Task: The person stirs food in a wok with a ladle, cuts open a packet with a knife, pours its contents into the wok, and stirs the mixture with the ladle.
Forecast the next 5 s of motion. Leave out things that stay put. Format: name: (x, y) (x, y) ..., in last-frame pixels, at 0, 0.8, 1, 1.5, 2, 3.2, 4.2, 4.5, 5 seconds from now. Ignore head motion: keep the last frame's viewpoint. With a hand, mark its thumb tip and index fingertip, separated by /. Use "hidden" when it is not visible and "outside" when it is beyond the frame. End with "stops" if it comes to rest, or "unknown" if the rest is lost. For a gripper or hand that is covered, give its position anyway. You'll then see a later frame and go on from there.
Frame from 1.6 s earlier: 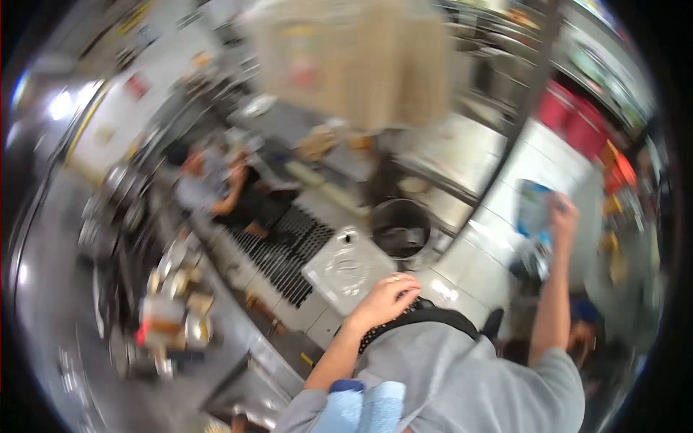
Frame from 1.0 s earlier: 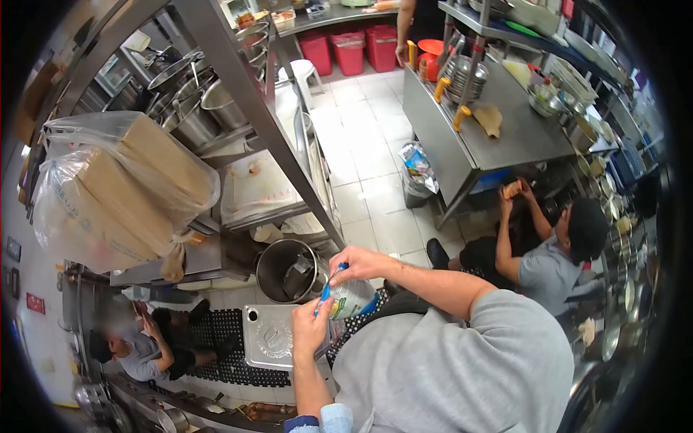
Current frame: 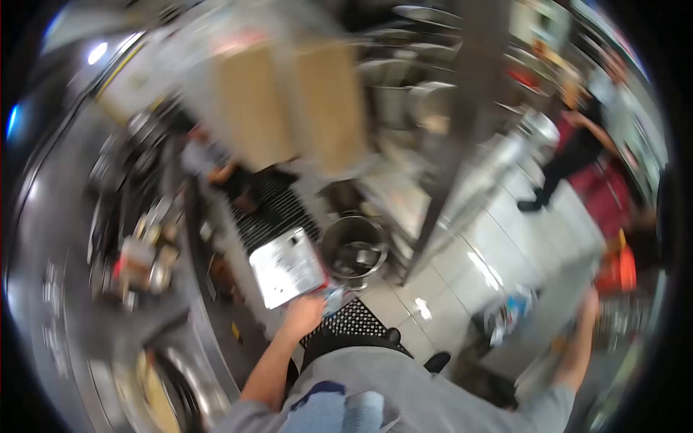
blue and white packet: (332, 298) (327, 306) (327, 306) (327, 311) (293, 302) (264, 282) (262, 282) (260, 283) (268, 282)
long knife with yellow handle: hidden hidden hidden hidden hidden (254, 238) (240, 236) (243, 242) (239, 268)
left hand: (324, 304)/(319, 308) (319, 306)/(315, 310) (321, 307)/(316, 312) (319, 310)/(314, 314) (285, 301)/(285, 304) (259, 279)/(259, 281) stops
right hand: (582, 290)/(583, 284) (566, 334)/(568, 337) (564, 342)/(566, 345) (575, 346)/(578, 348) (603, 339)/(608, 337) (272, 274)/(271, 259) (261, 263)/(256, 242) (262, 274)/(263, 263) (267, 288)/(261, 275)

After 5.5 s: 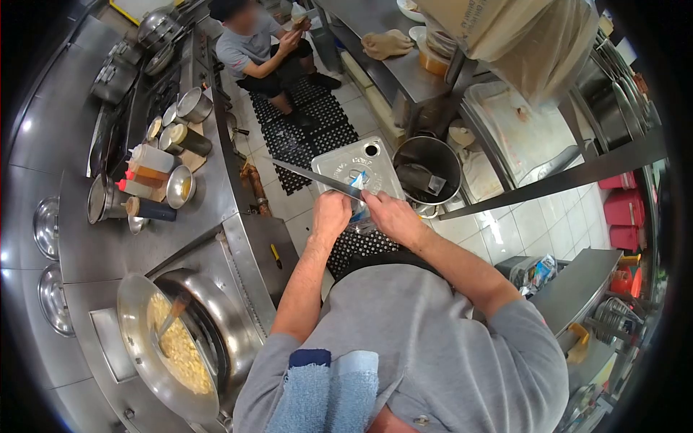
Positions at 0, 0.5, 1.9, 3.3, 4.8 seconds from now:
blue and white packet: (358, 199) (357, 196) (360, 202) (361, 206) (406, 228)
long knife with yellow handle: (329, 182) (364, 191) (536, 301) (604, 303) (604, 303)
left hand: (346, 195)/(345, 196) (348, 194)/(346, 196) (347, 190)/(346, 190) (351, 194)/(341, 193) (397, 223)/(390, 223)
right hand: (374, 212)/(367, 193) (410, 224)/(403, 209) (513, 333)/(520, 328) (482, 279)/(479, 270) (477, 174)/(464, 178)

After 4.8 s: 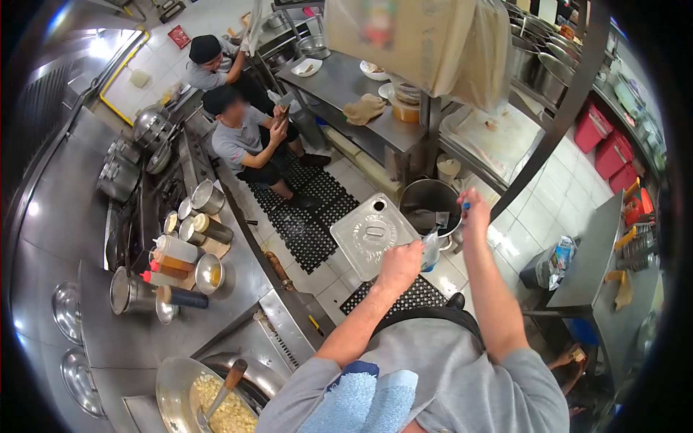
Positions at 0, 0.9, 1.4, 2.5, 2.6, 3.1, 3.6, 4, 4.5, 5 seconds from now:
blue and white packet: (430, 250) (476, 261) (518, 248) (479, 275) (459, 295) (371, 349) (361, 392) (366, 403) (362, 398) (356, 398)
small blue packet strip: (465, 210) (525, 287) (544, 268) hidden hidden hidden hidden hidden hidden hidden
left hand: (422, 248)/(415, 251) (467, 254)/(462, 254) (513, 244)/(512, 242) (471, 288)/(473, 279) (450, 309)/(448, 300) (368, 393)/(359, 392) (367, 422)/(369, 422) (374, 432)/outside (368, 429)/(370, 430) (363, 427)/(363, 431)
right hand: (470, 186)/(462, 194) (526, 291)/(526, 291) (543, 271)/(540, 273) (488, 289)/(482, 259) (470, 305)/(458, 263) (382, 339)/(353, 333) (371, 369)/(338, 379) (375, 380)/(341, 393) (368, 377)/(333, 390) (360, 378)/(327, 387)

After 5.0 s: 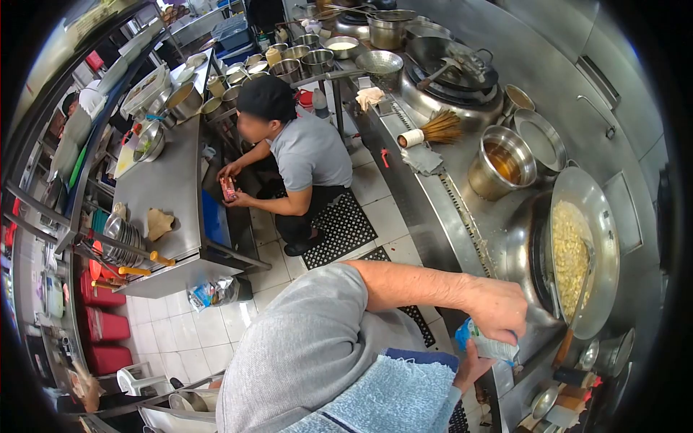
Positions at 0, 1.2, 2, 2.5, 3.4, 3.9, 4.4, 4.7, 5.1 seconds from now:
blue and white packet: (487, 342) (491, 338) (505, 316) (506, 301) (505, 299) (507, 296) (509, 293) stops
left hand: (506, 346)/(505, 334) (505, 345)/(537, 317) (487, 350)/(499, 275) (492, 337)/(497, 263) (494, 334)/(498, 259) (496, 332)/(500, 257) (498, 331)/(502, 253) stops
right hand: (469, 342)/(497, 333) (471, 338)/(498, 330) (481, 325)/(497, 318) (479, 316)/(493, 311) (476, 314)/(490, 306) (478, 313)/(491, 305) stops

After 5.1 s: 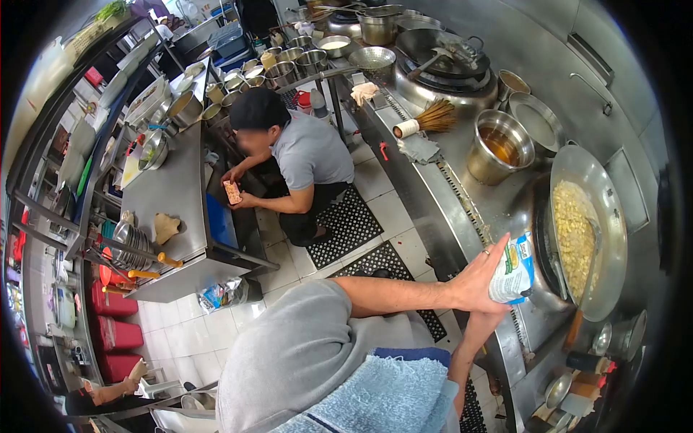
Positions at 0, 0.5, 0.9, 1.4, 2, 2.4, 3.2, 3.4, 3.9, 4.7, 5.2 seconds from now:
blue and white packet: (512, 271) (516, 263) (529, 223) (588, 189) (591, 193) (600, 194) (612, 201) (613, 203) (611, 196) (602, 205) (611, 206)
left hand: (503, 307)/(503, 231) (507, 298)/(506, 226) (529, 247)/(533, 186) (578, 200)/(591, 167) (582, 196)/(602, 187) (591, 195)/(614, 197) (606, 199)/(625, 210) (609, 201)/(627, 212) (607, 193)/(628, 206) (609, 219)/(616, 217) (609, 202)/(614, 186)
right hand: (477, 293)/(494, 282) (469, 299)/(507, 285) (464, 325)/(502, 306) (479, 331)/(507, 324) (478, 353)/(500, 358) (485, 361)/(505, 367) (486, 366)/(504, 369) (485, 366)/(504, 369) (547, 375)/(568, 374) (607, 234)/(607, 230) (611, 231)/(609, 229)

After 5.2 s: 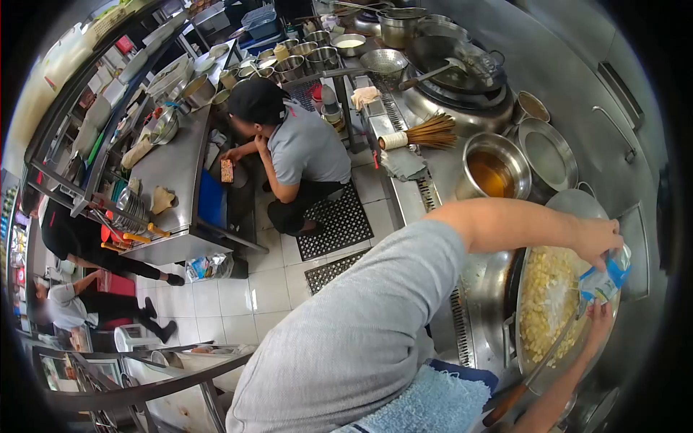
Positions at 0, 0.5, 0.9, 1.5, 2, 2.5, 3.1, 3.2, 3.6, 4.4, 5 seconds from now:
blue and white packet: (604, 275) (594, 276) (599, 276) (598, 280) (595, 285) (591, 295) (584, 306) (586, 309) (586, 316) (595, 297) (590, 289)
left hand: (599, 273)/(611, 255) (584, 277)/(590, 260) (582, 281)/(586, 270) (580, 281)/(584, 268) (580, 288)/(584, 279) (579, 291)/(588, 284) (580, 283)/(582, 277) (583, 297)/(586, 289) (590, 296)/(591, 289) (590, 288)/(595, 275) (587, 291)/(588, 281)
right hand: (598, 300)/(597, 297) (594, 303)/(609, 287) (595, 304)/(607, 288) (600, 302)/(607, 298) (589, 304)/(594, 298) (594, 304)/(598, 299) (592, 308)/(594, 304) (592, 307)/(594, 305) (595, 308)/(599, 302) (594, 304)/(600, 300) (587, 298)/(595, 290)

